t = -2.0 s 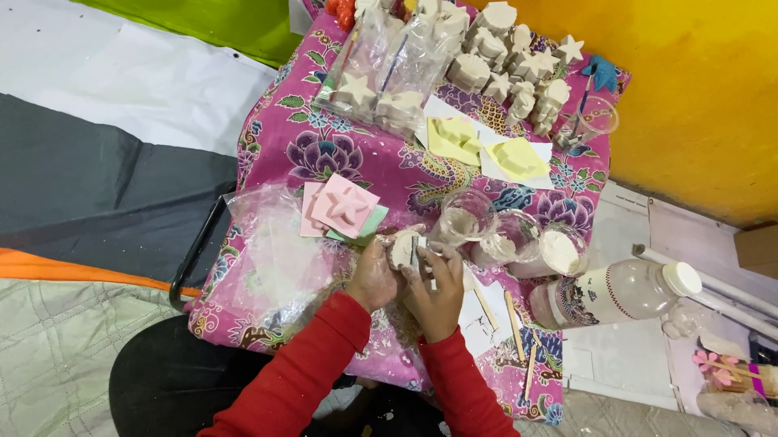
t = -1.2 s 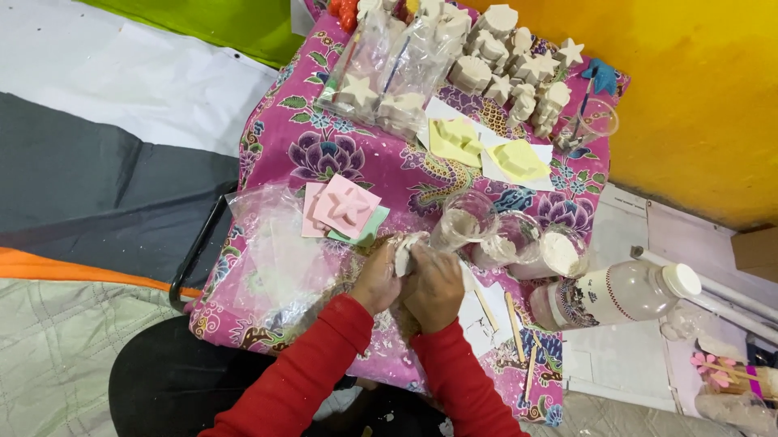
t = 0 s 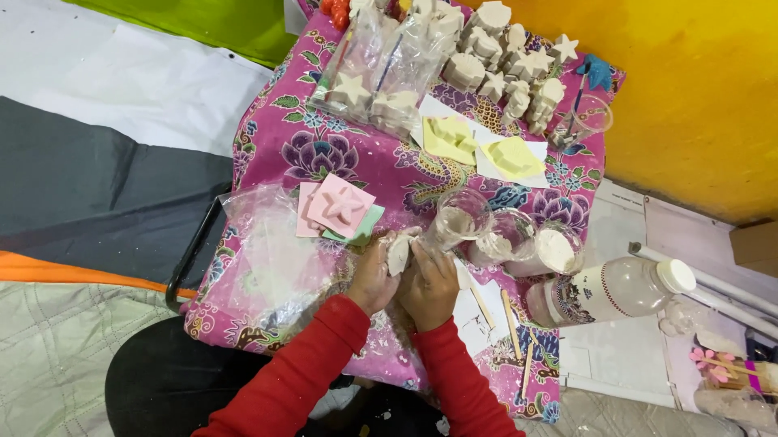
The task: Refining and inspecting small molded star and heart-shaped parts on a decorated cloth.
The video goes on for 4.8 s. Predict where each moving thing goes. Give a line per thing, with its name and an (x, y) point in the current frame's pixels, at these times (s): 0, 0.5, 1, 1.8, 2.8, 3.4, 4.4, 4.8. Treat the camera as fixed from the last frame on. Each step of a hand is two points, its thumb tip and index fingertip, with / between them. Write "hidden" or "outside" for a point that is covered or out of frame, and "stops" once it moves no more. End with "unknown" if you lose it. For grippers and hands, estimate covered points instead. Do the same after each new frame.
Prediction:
small gray sandpaper piece: (411, 252) (397, 266) (404, 269) (406, 256) (402, 251) (394, 259) (409, 255) (399, 265)
left hand: (392, 240)/(408, 233) (379, 234)/(394, 229) (380, 231)/(399, 229) (380, 234)/(394, 228) (385, 238)/(400, 236) (385, 239)/(399, 243) (402, 254)/(397, 237) (370, 238)/(387, 231)
right hand: (424, 257)/(411, 241) (402, 274)/(391, 264) (414, 274)/(400, 268) (419, 266)/(404, 256) (418, 251)/(399, 240) (404, 265)/(389, 257) (425, 266)/(407, 249) (409, 272)/(393, 261)

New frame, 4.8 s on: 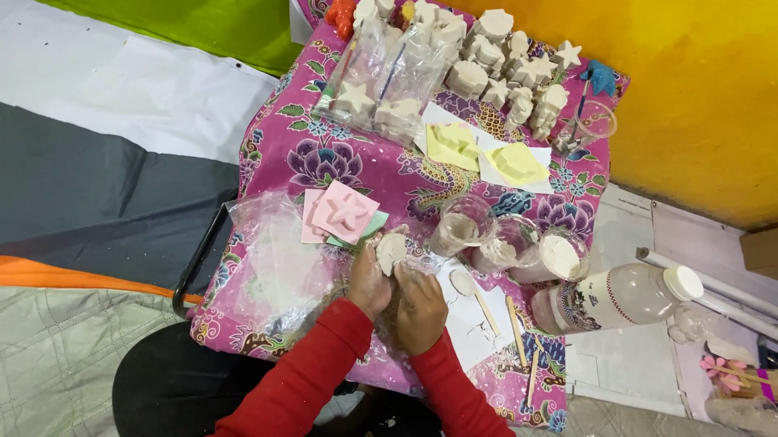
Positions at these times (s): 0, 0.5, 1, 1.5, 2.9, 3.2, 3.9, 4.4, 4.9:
small gray sandpaper piece: (399, 269) (391, 263) (409, 262) (393, 265) (418, 266) (411, 266) (412, 261) (408, 280) (391, 263)
left hand: (371, 243)/(388, 235) (379, 246)/(391, 239) (380, 241)/(395, 231) (383, 244)/(398, 242) (405, 267)/(412, 235) (399, 236)/(410, 227) (410, 239)/(407, 223) (368, 221)/(395, 222) (372, 238)/(393, 238)
right hand: (409, 277)/(393, 265) (403, 260)/(385, 250) (429, 272)/(410, 266) (407, 262)/(394, 253) (429, 273)/(425, 262) (421, 271)/(411, 258) (405, 268)/(423, 250) (410, 267)/(419, 255) (401, 265)/(389, 257)

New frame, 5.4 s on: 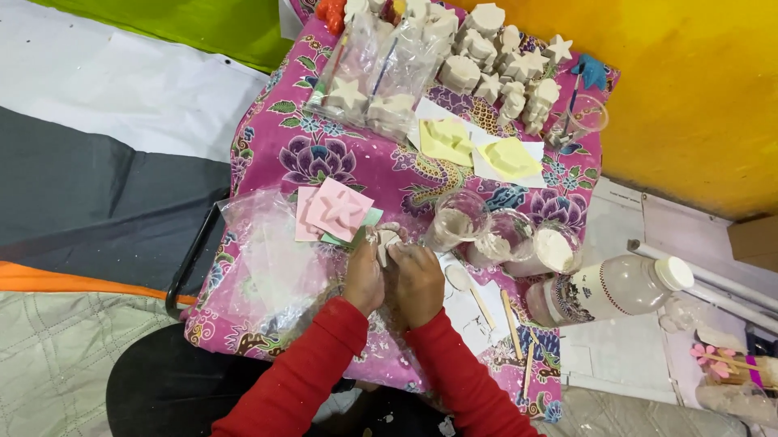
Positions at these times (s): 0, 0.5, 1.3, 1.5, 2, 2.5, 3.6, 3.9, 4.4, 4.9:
small gray sandpaper piece: (384, 256) (386, 261) (385, 258) (384, 263) (402, 265) (412, 250) (419, 254) (380, 234) (393, 251) (399, 283)
right hand: (396, 253)/(389, 248) (395, 255)/(388, 251) (402, 246)/(391, 240) (402, 259)/(388, 252) (406, 266)/(399, 259) (419, 251)/(413, 245) (432, 274)/(429, 260) (390, 247)/(379, 243) (413, 259)/(398, 247) (405, 297)/(399, 284)

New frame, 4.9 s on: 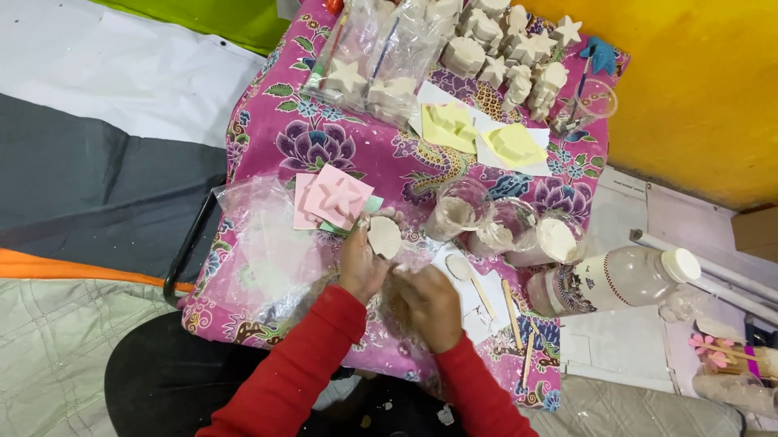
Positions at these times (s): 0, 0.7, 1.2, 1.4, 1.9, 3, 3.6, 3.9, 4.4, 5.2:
white plaster seashell: (384, 237) (394, 239) (425, 252) (445, 258) (404, 277) (457, 271) (418, 273) (425, 268) (427, 284) (473, 260)
small gray sandpaper piece: (399, 272) (425, 265) (423, 291) (422, 305) stops
clear plastic bag: (269, 250) (269, 250) (269, 250) (269, 250) (262, 257) (362, 259) (378, 261) (381, 261) (386, 279) (401, 279)
left hand: (362, 213)/(389, 212) (383, 216)/(398, 211) (395, 235)/(395, 201) (339, 238)/(344, 198) (250, 345)/(272, 323) (342, 230)/(349, 209) (387, 225)/(406, 209) (370, 231)/(405, 220) (365, 256)/(385, 249) (400, 256)/(430, 258)
right hand: (405, 285)/(400, 272) (412, 261)/(426, 236) (426, 260)/(431, 246) (451, 270)/(443, 259) (412, 290)/(404, 273) (451, 290)/(453, 249) (425, 286)/(418, 258) (430, 284)/(427, 255) (432, 303)/(426, 273) (466, 272)/(493, 234)

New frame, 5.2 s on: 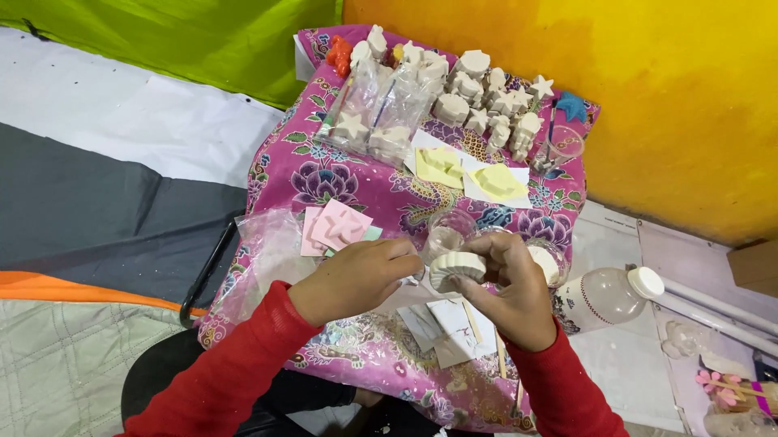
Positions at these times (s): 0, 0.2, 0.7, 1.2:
white plaster seashell: (457, 269) (454, 276) (448, 280) (433, 278)
clear plastic bag: (399, 296) (398, 302) (394, 312) (400, 318)
right hand: (452, 280)/(473, 246) (450, 286)/(465, 253) (443, 289)/(456, 265) (438, 283)/(453, 267)

